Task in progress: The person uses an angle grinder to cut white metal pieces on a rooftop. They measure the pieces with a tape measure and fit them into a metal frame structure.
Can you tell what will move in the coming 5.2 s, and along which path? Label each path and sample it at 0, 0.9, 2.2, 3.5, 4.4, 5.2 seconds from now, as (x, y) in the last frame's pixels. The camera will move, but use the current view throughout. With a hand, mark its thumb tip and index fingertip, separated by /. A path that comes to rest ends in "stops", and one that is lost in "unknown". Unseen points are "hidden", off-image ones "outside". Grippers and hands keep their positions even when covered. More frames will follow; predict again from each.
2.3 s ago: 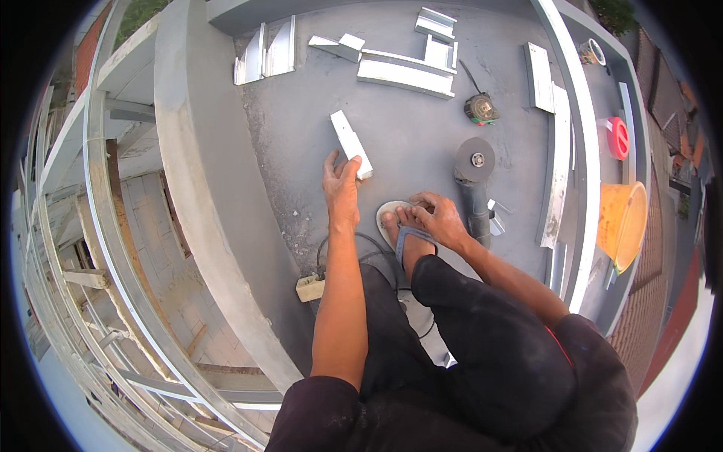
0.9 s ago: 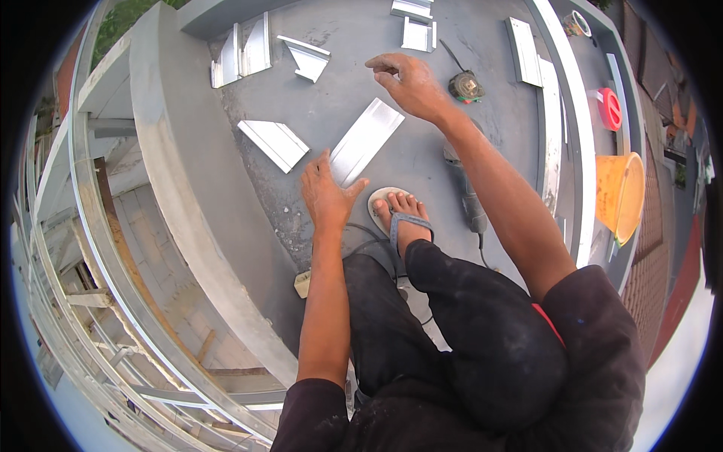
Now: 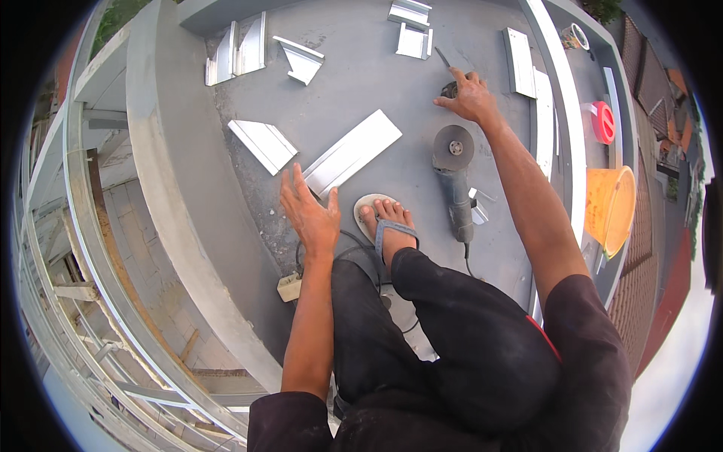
tape measure: (452, 92) (367, 215) (414, 118) (427, 112) (483, 101) (344, 171)
left hand: (334, 190)/(300, 163) (348, 221)/(348, 220) (325, 193)/(324, 196) (352, 198)/(322, 153) (332, 201)/(297, 175) (336, 183)/(330, 184)
right hand: (445, 98)/(460, 71) (365, 238)/(366, 199) (427, 137)/(412, 113) (435, 132)/(421, 100) (479, 114)/(483, 83) (360, 189)/(342, 158)

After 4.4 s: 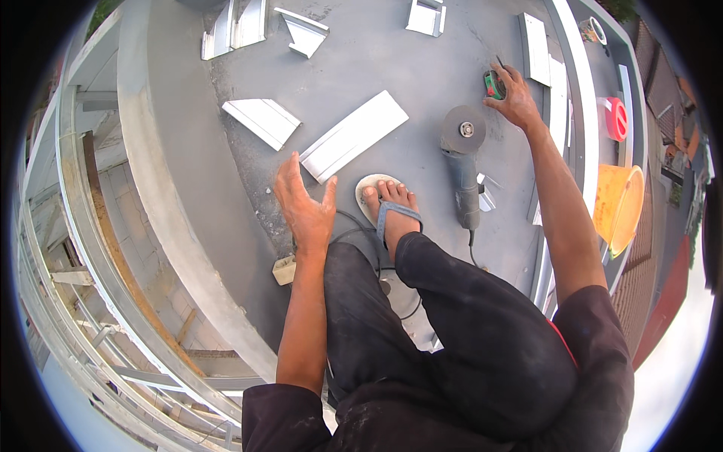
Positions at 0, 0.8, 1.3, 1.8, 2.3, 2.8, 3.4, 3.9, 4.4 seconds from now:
tape measure: (495, 84) (351, 147) (417, 79) (413, 83) (405, 90) (411, 91) (318, 139) (417, 94) (417, 94)
left hand: (332, 179)/(296, 152) (337, 161)/(330, 161) (298, 159)/(295, 161) (302, 156)/(297, 158) (300, 157)/(294, 159) (296, 152)/(292, 155) (301, 148)/(291, 147) (276, 236)/(255, 224) (262, 302)/(250, 287)
right hand: (490, 97)/(496, 66) (362, 168)/(344, 134) (422, 95)/(412, 67) (414, 92)/(408, 71) (445, 75)/(447, 53) (510, 222)/(513, 220) (377, 206)/(365, 189) (487, 313)/(491, 311) (459, 351)/(460, 348)

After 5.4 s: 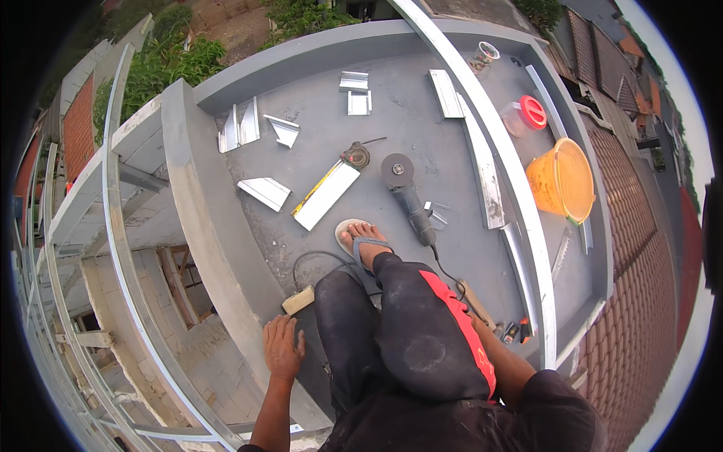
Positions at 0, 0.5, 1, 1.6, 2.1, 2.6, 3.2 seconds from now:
right hand: (427, 291)/(417, 291) (426, 298)/(409, 295) (450, 340)/(430, 333) (543, 338)/(535, 323) (424, 281)/(443, 246) (411, 257)/(422, 244) (504, 348)/(494, 247)

